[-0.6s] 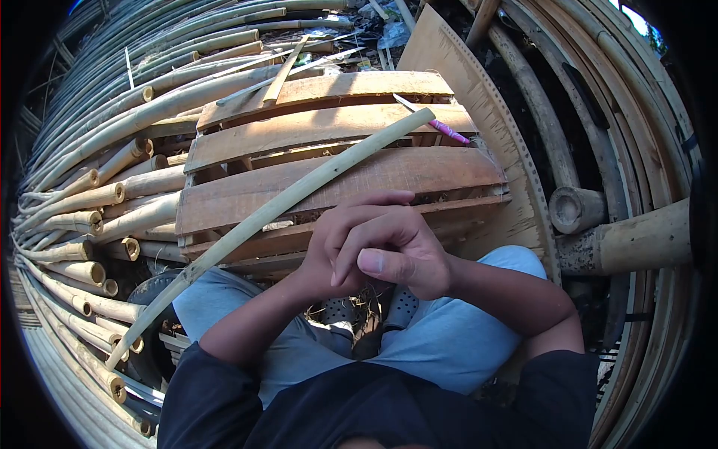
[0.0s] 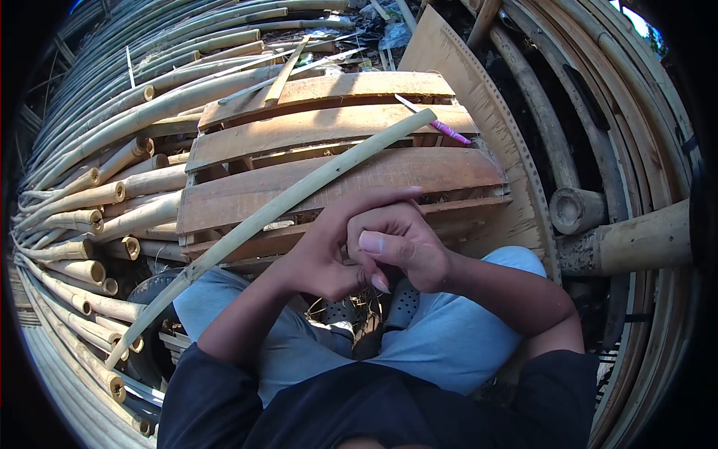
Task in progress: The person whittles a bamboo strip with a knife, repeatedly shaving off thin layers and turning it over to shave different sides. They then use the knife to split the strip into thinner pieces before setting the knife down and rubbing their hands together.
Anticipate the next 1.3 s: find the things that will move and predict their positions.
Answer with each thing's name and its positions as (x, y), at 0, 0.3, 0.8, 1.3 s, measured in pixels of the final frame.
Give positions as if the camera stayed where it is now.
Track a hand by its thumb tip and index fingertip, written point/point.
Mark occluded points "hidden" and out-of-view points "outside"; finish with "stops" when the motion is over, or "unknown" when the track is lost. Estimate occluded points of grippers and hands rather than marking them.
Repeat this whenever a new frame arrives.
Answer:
left hand: (390, 265)/(415, 196) (395, 273)/(410, 205) (378, 296)/(418, 236) (363, 276)/(410, 235)
right hand: (374, 241)/(384, 281) (343, 243)/(362, 273) (330, 277)/(375, 299) (333, 273)/(321, 253)

